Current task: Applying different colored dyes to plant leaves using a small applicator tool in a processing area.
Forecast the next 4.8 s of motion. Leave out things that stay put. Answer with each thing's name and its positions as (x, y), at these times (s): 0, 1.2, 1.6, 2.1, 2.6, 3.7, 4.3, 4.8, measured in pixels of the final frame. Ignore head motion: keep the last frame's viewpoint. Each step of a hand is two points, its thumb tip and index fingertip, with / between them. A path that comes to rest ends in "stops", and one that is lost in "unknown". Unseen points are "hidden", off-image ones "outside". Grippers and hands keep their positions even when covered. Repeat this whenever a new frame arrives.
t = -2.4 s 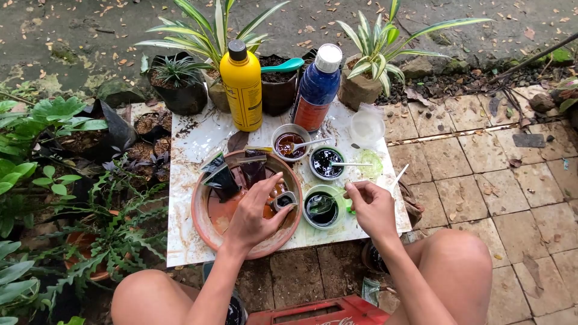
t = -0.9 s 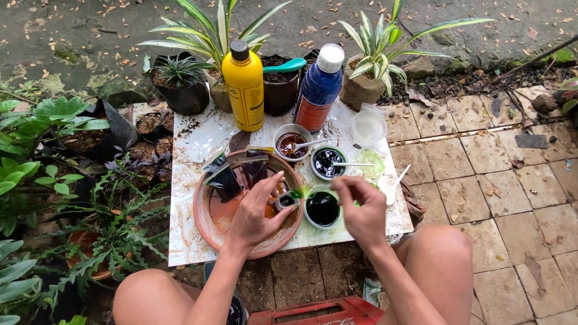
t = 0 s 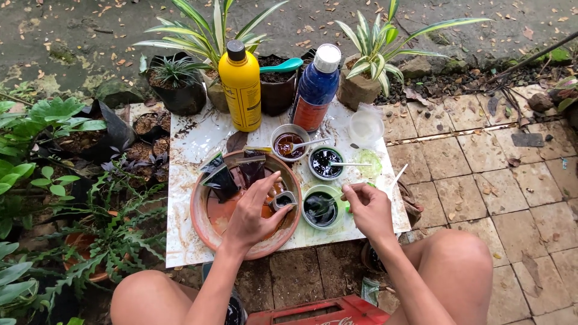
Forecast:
small clear plastic spoon: (332, 201) (320, 186) (316, 186) (331, 200) (332, 200) (303, 192) (336, 188) (329, 199)
right hand: (344, 187)/(342, 191) (347, 175)/(342, 179) (336, 180)/(330, 182) (345, 185)/(343, 189) (343, 187)/(341, 191) (329, 180)/(324, 183) (360, 173)/(354, 179) (340, 186)/(342, 188)

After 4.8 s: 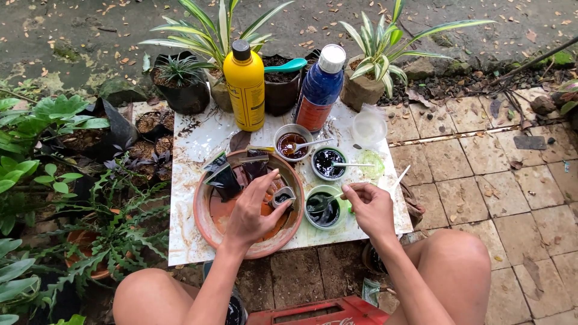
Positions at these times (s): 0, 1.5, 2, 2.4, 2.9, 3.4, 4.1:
small clear plastic spoon: (331, 200) (320, 185) (325, 183) (334, 201) (336, 200) (340, 191) (309, 189)
right hand: (342, 187)/(344, 188) (347, 175)/(344, 179) (353, 176)/(348, 178) (347, 188)/(348, 190) (346, 189)/(346, 191) (362, 177)/(359, 182) (331, 180)/(329, 181)

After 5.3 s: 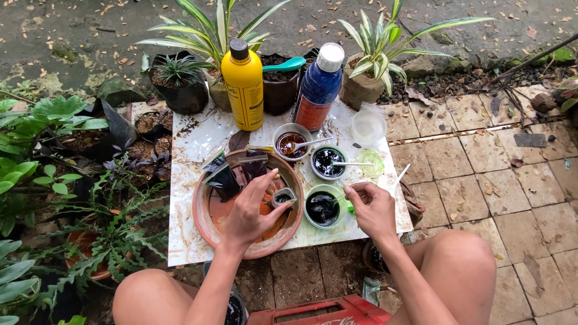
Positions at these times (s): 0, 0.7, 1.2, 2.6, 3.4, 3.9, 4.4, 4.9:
small clear plastic spoon: (334, 200) (340, 189) (307, 190) (340, 194) (305, 191) (337, 196) (334, 200) (336, 196)
right hand: (345, 189)/(346, 191) (361, 174)/(358, 179) (324, 183)/(322, 182) (361, 181)/(358, 184) (322, 185)/(322, 184) (356, 183)/(356, 185) (347, 190)/(346, 192) (353, 184)/(352, 186)

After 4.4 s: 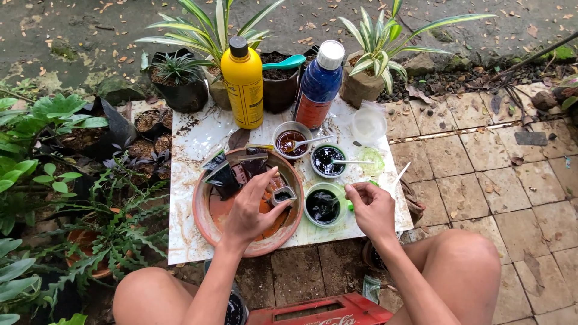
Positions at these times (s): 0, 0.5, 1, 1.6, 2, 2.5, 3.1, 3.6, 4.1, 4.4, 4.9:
small clear plastic spoon: (334, 199) (336, 194) (326, 184) (326, 180) (334, 197) (335, 197) (332, 187) (307, 188) (336, 195) (335, 197) (339, 194)
right hand: (347, 188)/(346, 191) (353, 182)/(352, 185) (354, 173)/(349, 176) (357, 172)/(353, 173) (347, 185)/(347, 188) (348, 186)/(347, 189) (357, 174)/(355, 178) (330, 184)/(327, 183) (351, 184)/(352, 187) (347, 188)/(347, 191) (356, 182)/(355, 184)

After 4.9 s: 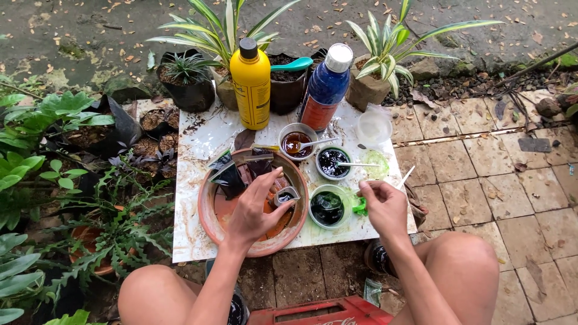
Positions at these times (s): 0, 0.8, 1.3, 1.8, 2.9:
small clear plastic spoon: (343, 196) (310, 190) (340, 199) stops
right hand: (360, 184)/(359, 186) (331, 184)/(329, 182) (352, 192)/(353, 193) (348, 188)/(348, 189) (346, 191)/(348, 191)

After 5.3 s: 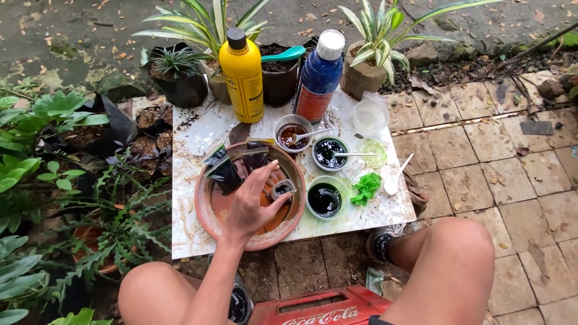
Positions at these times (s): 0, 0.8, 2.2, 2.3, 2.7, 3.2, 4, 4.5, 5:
small clear plastic spoon: (338, 192) (338, 192) (324, 196) (324, 196) (324, 194) (329, 188) (341, 185) (325, 175) (295, 187)
right hand: outside/(573, 287) (347, 177)/(355, 175) (322, 188)/(322, 186) (321, 188)/(322, 186) (320, 191)/(321, 190) (330, 178)/(331, 177) (360, 167)/(358, 168) (354, 157)/(350, 162) (309, 188)/(306, 188)

